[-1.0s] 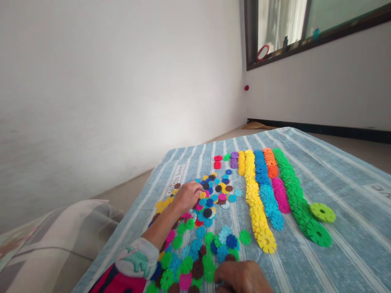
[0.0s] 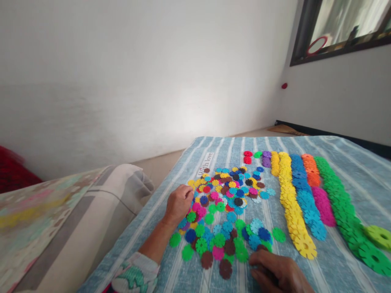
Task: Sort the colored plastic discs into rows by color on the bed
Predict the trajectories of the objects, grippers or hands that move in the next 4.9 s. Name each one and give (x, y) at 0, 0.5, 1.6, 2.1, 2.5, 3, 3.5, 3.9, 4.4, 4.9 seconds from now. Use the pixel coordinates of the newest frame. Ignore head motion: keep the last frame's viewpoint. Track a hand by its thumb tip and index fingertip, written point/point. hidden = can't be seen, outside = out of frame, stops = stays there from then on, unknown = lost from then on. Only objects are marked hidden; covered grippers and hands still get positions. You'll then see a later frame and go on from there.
dark blue plastic discs: hidden hidden (191, 202) (195, 199) (203, 199) (203, 197) (204, 198) (206, 198) (221, 209) (225, 214)
left hand: (191, 191)/(195, 194) (189, 192)/(192, 194) (190, 208)/(192, 203) (196, 199)/(193, 200) (203, 199)/(203, 196) (205, 200)/(202, 197) (205, 199)/(201, 200) (210, 200)/(204, 200) (222, 212)/(217, 212) (224, 218)/(223, 217)
right hand: (254, 273)/(250, 278) (254, 273)/(252, 280) (254, 273)/(252, 280) (256, 273)/(252, 278) (256, 274)/(252, 279) (258, 272)/(250, 272) (257, 271)/(248, 269) (255, 270)/(248, 268) (257, 268)/(253, 275) (257, 271)/(250, 272)

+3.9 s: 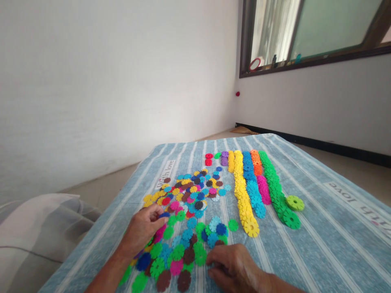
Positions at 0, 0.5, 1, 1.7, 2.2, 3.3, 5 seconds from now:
dark blue plastic discs: (164, 216) (180, 224) (184, 228) (210, 255) (210, 251) (213, 255) (209, 253)
left hand: (168, 217)/(161, 220) (181, 227)/(177, 228) (183, 233)/(183, 231) (208, 264)/(216, 247) (207, 259)/(210, 260) (201, 255)/(206, 251) (200, 262)/(204, 261)
right hand: (214, 276)/(208, 277) (215, 274)/(212, 282) (215, 276)/(210, 281) (213, 261)/(213, 269) (214, 257)/(214, 266) (214, 262)/(213, 268) (214, 261)/(210, 260)

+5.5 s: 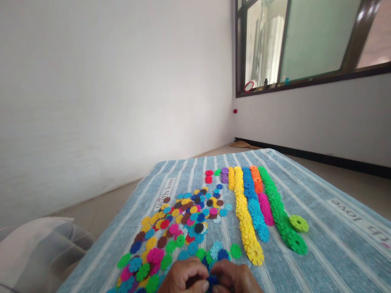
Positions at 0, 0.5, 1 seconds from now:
dark blue plastic discs: (207, 274) (203, 265) (200, 237)

